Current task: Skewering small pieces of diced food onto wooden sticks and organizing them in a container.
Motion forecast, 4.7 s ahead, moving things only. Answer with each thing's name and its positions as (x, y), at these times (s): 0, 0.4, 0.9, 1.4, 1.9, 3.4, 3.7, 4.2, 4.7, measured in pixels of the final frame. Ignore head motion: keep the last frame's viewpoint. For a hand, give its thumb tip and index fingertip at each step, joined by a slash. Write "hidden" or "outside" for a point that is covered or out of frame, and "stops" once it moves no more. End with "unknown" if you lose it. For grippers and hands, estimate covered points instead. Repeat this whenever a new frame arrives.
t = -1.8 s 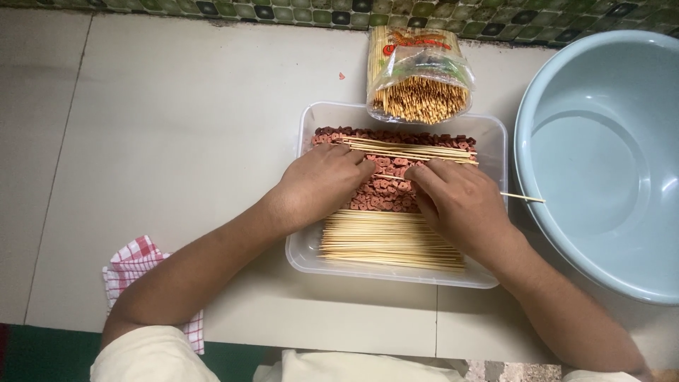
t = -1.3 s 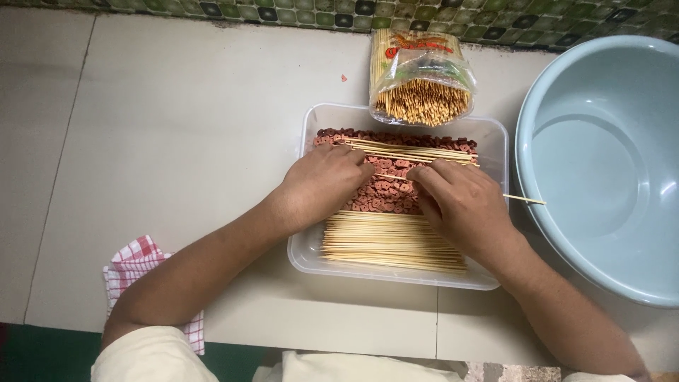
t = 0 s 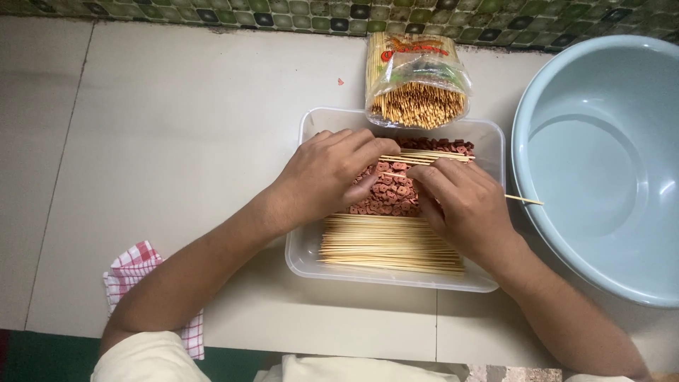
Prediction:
wooden skewer: (459, 188) (459, 188) (458, 188) (447, 185) (403, 155) hidden hidden hidden hidden
left hand: (373, 174)/(397, 144) (376, 176)/(398, 144) (369, 177)/(373, 160) (364, 174)/(365, 167) (328, 144)/(324, 143) (362, 164)/(360, 153) (378, 220)/(376, 209) (372, 227)/(370, 215) (373, 227)/(370, 216)
right hand: (419, 183)/(411, 178) (418, 185)/(411, 181) (418, 185)/(411, 180) (416, 183)/(409, 177) (435, 177)/(435, 170) (423, 186)/(420, 175) (413, 219)/(408, 214) (401, 230)/(397, 221) (401, 229)/(396, 219)

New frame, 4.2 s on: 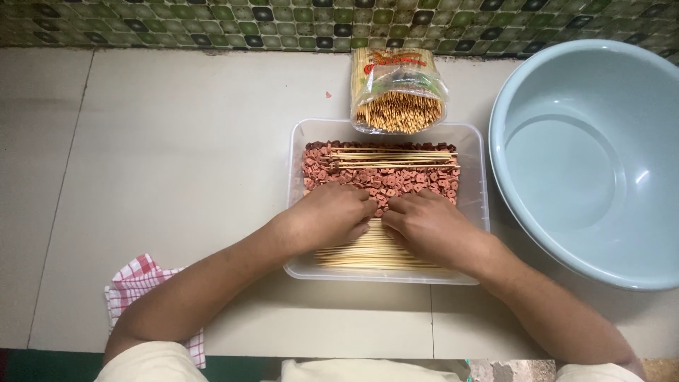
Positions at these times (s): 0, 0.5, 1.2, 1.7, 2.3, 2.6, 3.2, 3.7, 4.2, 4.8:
wooden skewer: hidden hidden hidden hidden hidden hidden (412, 188) (437, 191) stops
left hand: (364, 229)/(362, 217) (365, 229)/(362, 218) (363, 224)/(361, 218) (363, 232)/(360, 218) (362, 229)/(357, 220) (359, 229)/(352, 222) (351, 186)/(348, 179) (364, 189)/(360, 182) (343, 200)/(353, 184) (345, 193)/(354, 176)
right hand: (393, 231)/(389, 223) (392, 230)/(387, 220) (394, 231)/(393, 222) (393, 228)/(394, 222) (392, 226)/(392, 221) (394, 227)/(392, 222) (400, 189)/(397, 186) (396, 194)/(385, 187) (401, 194)/(390, 184) (402, 190)/(392, 182)

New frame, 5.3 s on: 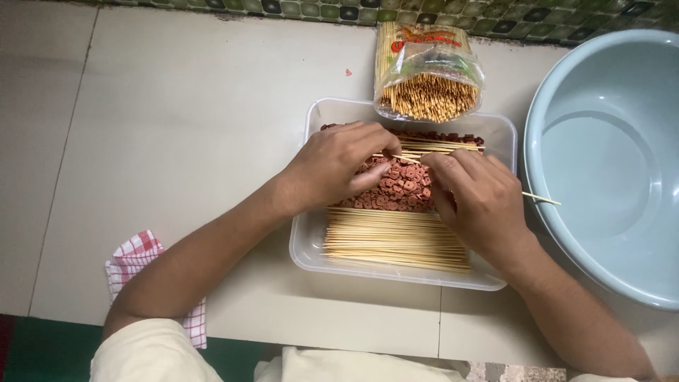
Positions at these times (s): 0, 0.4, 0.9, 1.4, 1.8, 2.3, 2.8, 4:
wooden skewer: (474, 178) (474, 179) (473, 180) (473, 179) (471, 178) (410, 152) (401, 155) hidden
left hand: (388, 164)/(396, 151) (384, 160)/(396, 148) (392, 166)/(398, 152) (386, 164)/(389, 149) (383, 165)/(383, 156) (339, 140)/(338, 136) (344, 146)/(339, 144) (366, 182)/(378, 135)
right hand: (435, 176)/(427, 166) (433, 176)/(429, 165) (430, 178)/(421, 167) (431, 176)/(422, 164) (432, 174)/(421, 168) (455, 165)/(447, 164) (443, 179)/(437, 168) (438, 176)/(426, 146)

